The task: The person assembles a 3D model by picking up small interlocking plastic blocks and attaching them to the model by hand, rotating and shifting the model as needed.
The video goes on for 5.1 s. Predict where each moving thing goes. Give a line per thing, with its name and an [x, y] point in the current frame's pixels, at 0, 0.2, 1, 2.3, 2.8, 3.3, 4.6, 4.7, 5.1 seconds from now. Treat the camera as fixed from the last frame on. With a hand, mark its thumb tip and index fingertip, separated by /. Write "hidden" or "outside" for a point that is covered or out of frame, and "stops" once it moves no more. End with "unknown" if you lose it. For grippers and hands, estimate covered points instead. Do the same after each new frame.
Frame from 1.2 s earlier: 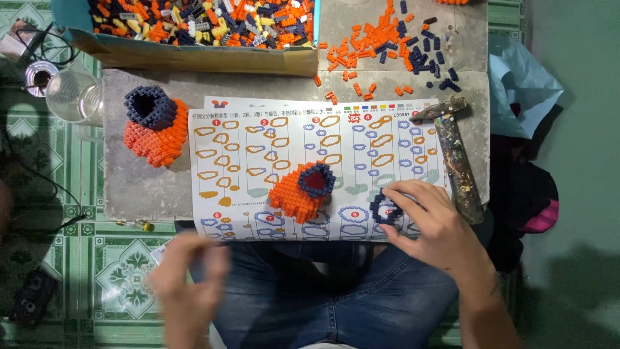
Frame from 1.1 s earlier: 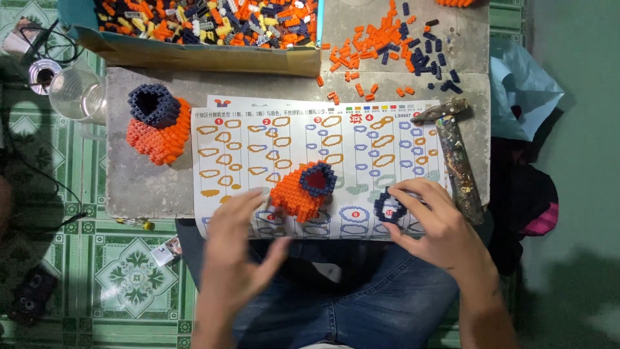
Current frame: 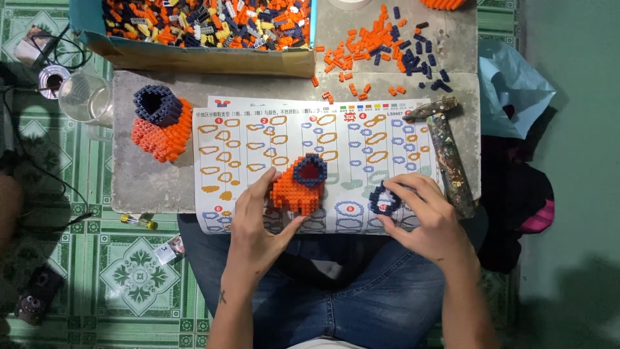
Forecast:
orange block model with navy collar: [298, 185] [301, 183] [301, 179] [293, 179] [291, 176] [289, 175] [311, 180] stops
navy block ring: [385, 201] [385, 199] [385, 199] [313, 184] [310, 181] [311, 183] [321, 187] stops
left hand: [301, 217]/[273, 168] [299, 217]/[279, 163] [288, 210]/[274, 154] [290, 203]/[286, 153] [293, 204]/[285, 152] [299, 201]/[301, 186] [324, 205]/[317, 184] [325, 205]/[320, 178] [330, 207]/[319, 168]
right hand: [381, 215]/[383, 184] [381, 213]/[382, 183] [381, 212]/[382, 183] [322, 202]/[305, 169] [323, 199]/[299, 168] [323, 203]/[301, 168] [343, 189]/[339, 175] [343, 188]/[337, 178] [344, 189]/[334, 177]

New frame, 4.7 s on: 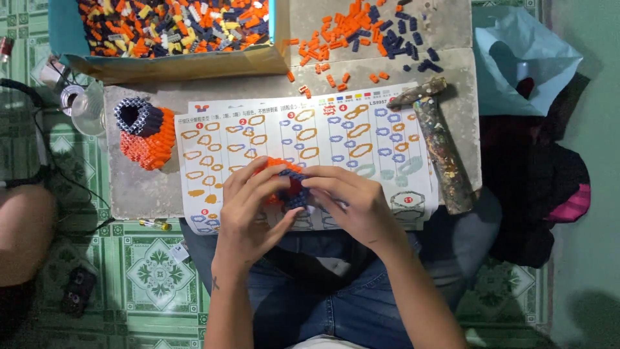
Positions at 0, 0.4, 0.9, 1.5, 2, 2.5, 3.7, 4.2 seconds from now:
orange block model with navy collar: [283, 182] [284, 181] [274, 184] [260, 185] [256, 191] [253, 220] [254, 254] [258, 263]
navy block ring: [294, 191] [294, 189] [286, 190] [274, 192] [273, 200] [275, 233] [278, 271] [281, 281]
left hand: [300, 207]/[289, 180] [305, 209]/[288, 170] [298, 208]/[283, 170] [277, 198]/[271, 169] [258, 197]/[244, 164] [254, 253]/[232, 194] [265, 291]/[246, 236] [274, 301]/[253, 247]
right hand: [313, 191]/[303, 182] [315, 191]/[300, 180] [309, 195]/[292, 182] [290, 191]/[285, 173] [290, 203]/[284, 179] [301, 242]/[300, 225] [292, 280]/[315, 236] [291, 289]/[300, 225]

